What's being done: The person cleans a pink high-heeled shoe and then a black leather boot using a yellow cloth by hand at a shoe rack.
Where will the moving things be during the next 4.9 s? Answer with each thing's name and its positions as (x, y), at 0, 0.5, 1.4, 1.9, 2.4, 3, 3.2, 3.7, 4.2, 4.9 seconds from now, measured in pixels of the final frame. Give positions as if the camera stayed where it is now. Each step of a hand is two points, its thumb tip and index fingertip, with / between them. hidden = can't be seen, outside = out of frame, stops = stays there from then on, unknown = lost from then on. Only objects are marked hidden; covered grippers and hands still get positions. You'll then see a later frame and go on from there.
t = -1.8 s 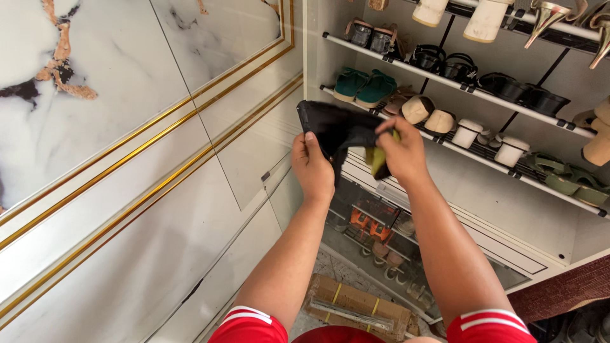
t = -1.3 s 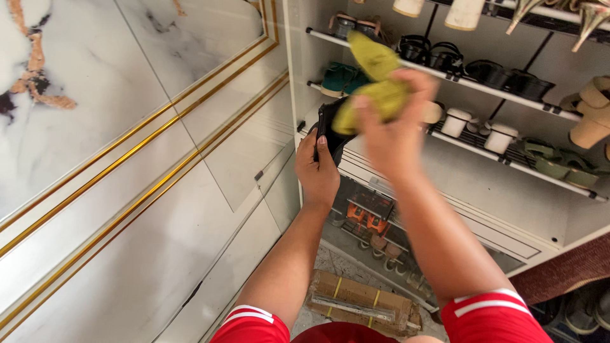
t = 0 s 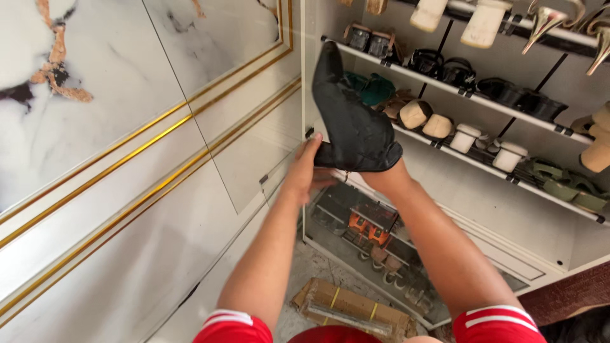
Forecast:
black leather ankle boot: (353, 124) (355, 137) (384, 135) (385, 135) (385, 135) (382, 124) (374, 125) (397, 86) (392, 115) (364, 104)
yellow and dark grey cloth: hidden hidden hidden hidden hidden hidden hidden (400, 110) (405, 116) (374, 138)
left hand: (320, 137)/(317, 135) (326, 143)/(332, 152) (356, 138)/(360, 153) (357, 137)/(361, 150) (352, 133)/(356, 149) (359, 132)/(360, 144) (351, 130)/(351, 144) (382, 136)/(370, 136) (378, 146)/(362, 146) (340, 141)/(345, 142)
right hand: (354, 157)/(350, 148) (361, 166)/(361, 157) (374, 167)/(367, 156) (377, 163)/(371, 158) (370, 167)/(364, 152) (371, 152)/(369, 136) (384, 170)/(377, 161) (405, 121)/(418, 101) (407, 126)/(416, 111) (378, 147)/(382, 130)

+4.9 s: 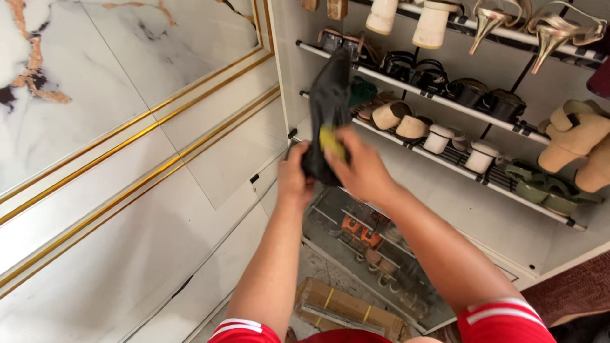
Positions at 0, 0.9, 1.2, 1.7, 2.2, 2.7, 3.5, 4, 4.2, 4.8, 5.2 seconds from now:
black leather ankle boot: (329, 110) (342, 167) (343, 103) (338, 138) (339, 131) (336, 147) (340, 130) (348, 123) (354, 122) (332, 137) (337, 130)
yellow and dark grey cloth: (332, 142) (368, 97) (335, 128) (361, 114) (352, 104) (351, 129) (347, 113) (416, 90) (423, 81) (314, 156) (314, 143)
left hand: (306, 145)/(313, 147) (312, 162)/(314, 156) (321, 159)/(305, 141) (333, 169)/(314, 145) (333, 165)/(314, 140) (337, 169)/(321, 139) (342, 161)/(322, 139) (339, 164)/(326, 144) (320, 162)/(300, 142) (295, 148)/(305, 147) (300, 148)/(308, 159)
right hand: (335, 151)/(341, 134) (353, 111)/(356, 103) (339, 135)/(342, 119) (369, 93)/(369, 85) (356, 120)/(347, 103) (361, 124)/(354, 110) (348, 128)/(365, 127) (384, 92)/(422, 98) (396, 101)/(428, 89) (333, 173)/(327, 161) (329, 170)/(334, 165)

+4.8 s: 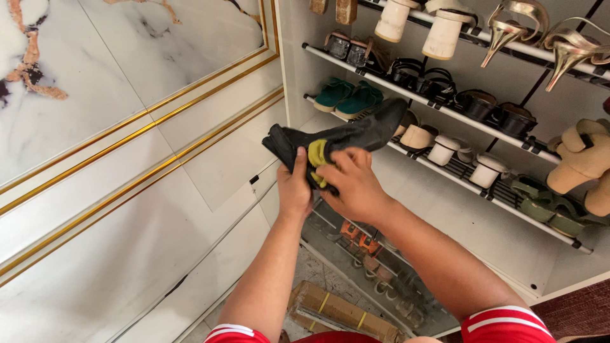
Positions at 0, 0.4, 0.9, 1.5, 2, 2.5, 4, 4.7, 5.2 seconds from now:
black leather ankle boot: (338, 141) (344, 133) (315, 150) (331, 151) (318, 137) (324, 137) (335, 127) (327, 129) (336, 124)
yellow and dark grey cloth: (319, 160) (320, 146) (326, 130) (377, 97) (354, 124) (363, 105) (360, 119) (375, 129) (346, 143)
left hand: (301, 150)/(311, 149) (305, 151)/(313, 162) (314, 157)/(316, 167) (306, 158)/(307, 172) (292, 146)/(303, 138) (299, 142)/(308, 134) (347, 179)/(361, 162) (296, 138)/(309, 134) (292, 138)/(309, 137)
right hand: (338, 178)/(332, 165) (334, 175)/(339, 170) (347, 143)/(348, 133) (386, 109)/(388, 103) (353, 144)/(356, 123) (361, 120)/(373, 107) (356, 133)/(348, 137) (387, 109)/(389, 106) (330, 146)/(331, 135)

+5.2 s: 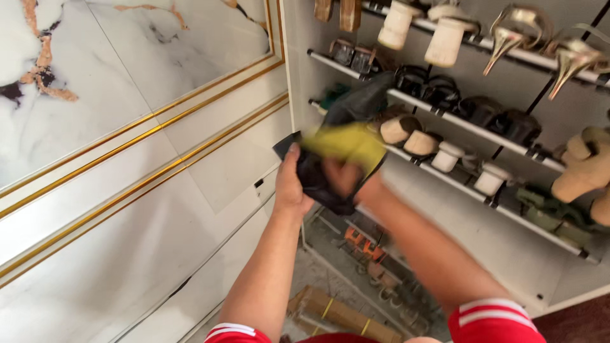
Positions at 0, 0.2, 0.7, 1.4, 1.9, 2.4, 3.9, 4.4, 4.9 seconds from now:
black leather ankle boot: (338, 129) (338, 154) (321, 134) (310, 117) (308, 124) (307, 113) (310, 106) (326, 119) (321, 128)
yellow and dark grey cloth: (348, 148) (377, 82) (367, 110) (328, 152) (373, 158) (352, 153) (411, 150) (361, 178) (311, 198)
left hand: (295, 143)/(312, 142) (299, 142)/(311, 142) (287, 137)/(291, 132) (317, 127)/(319, 121) (324, 127)/(304, 119) (331, 128)/(299, 128) (298, 127)/(282, 116) (286, 127)/(297, 116) (283, 134)/(297, 123)
right hand: (331, 151)/(333, 140) (375, 87)/(389, 77) (363, 128)/(368, 103) (350, 165)/(344, 131) (377, 166)/(374, 137) (344, 158)/(341, 142) (410, 139)/(413, 122) (361, 170)/(360, 156) (327, 195)/(323, 171)

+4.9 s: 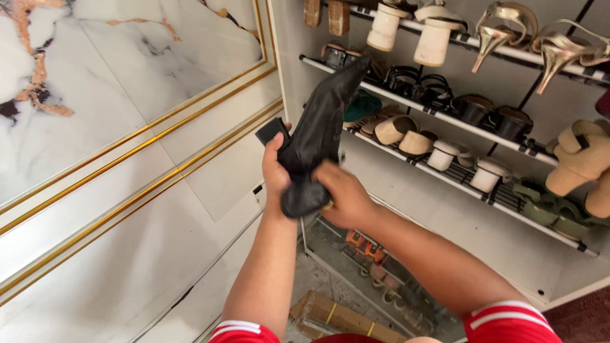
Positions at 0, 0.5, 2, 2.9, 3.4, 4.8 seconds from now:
black leather ankle boot: (317, 129) (333, 129) (315, 141) (297, 143) (305, 149) (291, 161)
yellow and dark grey cloth: (308, 197) (302, 171) (354, 123) (346, 120) (340, 174) (302, 152)
left hand: (280, 135)/(293, 124) (292, 145)/(306, 138) (297, 169)/(287, 145) (284, 173)/(270, 142) (301, 170)/(291, 148) (304, 170)/(297, 145)
right hand: (323, 195)/(319, 171) (330, 155)/(328, 143) (354, 111)/(347, 99) (337, 118)/(338, 99) (338, 159)/(327, 140) (295, 144)/(311, 137)

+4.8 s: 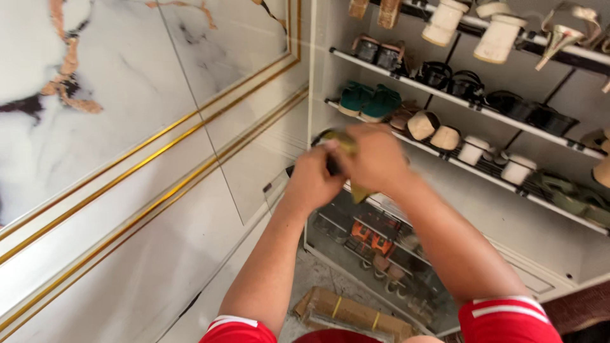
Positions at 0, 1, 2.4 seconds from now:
black leather ankle boot: (331, 162) (333, 161) (355, 139)
yellow and dark grey cloth: (345, 152) (349, 165) (442, 129)
left hand: (346, 171)/(336, 144) (345, 167)/(337, 145) (322, 135)/(320, 121)
right hand: (338, 144)/(353, 136) (341, 130)/(348, 129) (429, 137)/(432, 140)

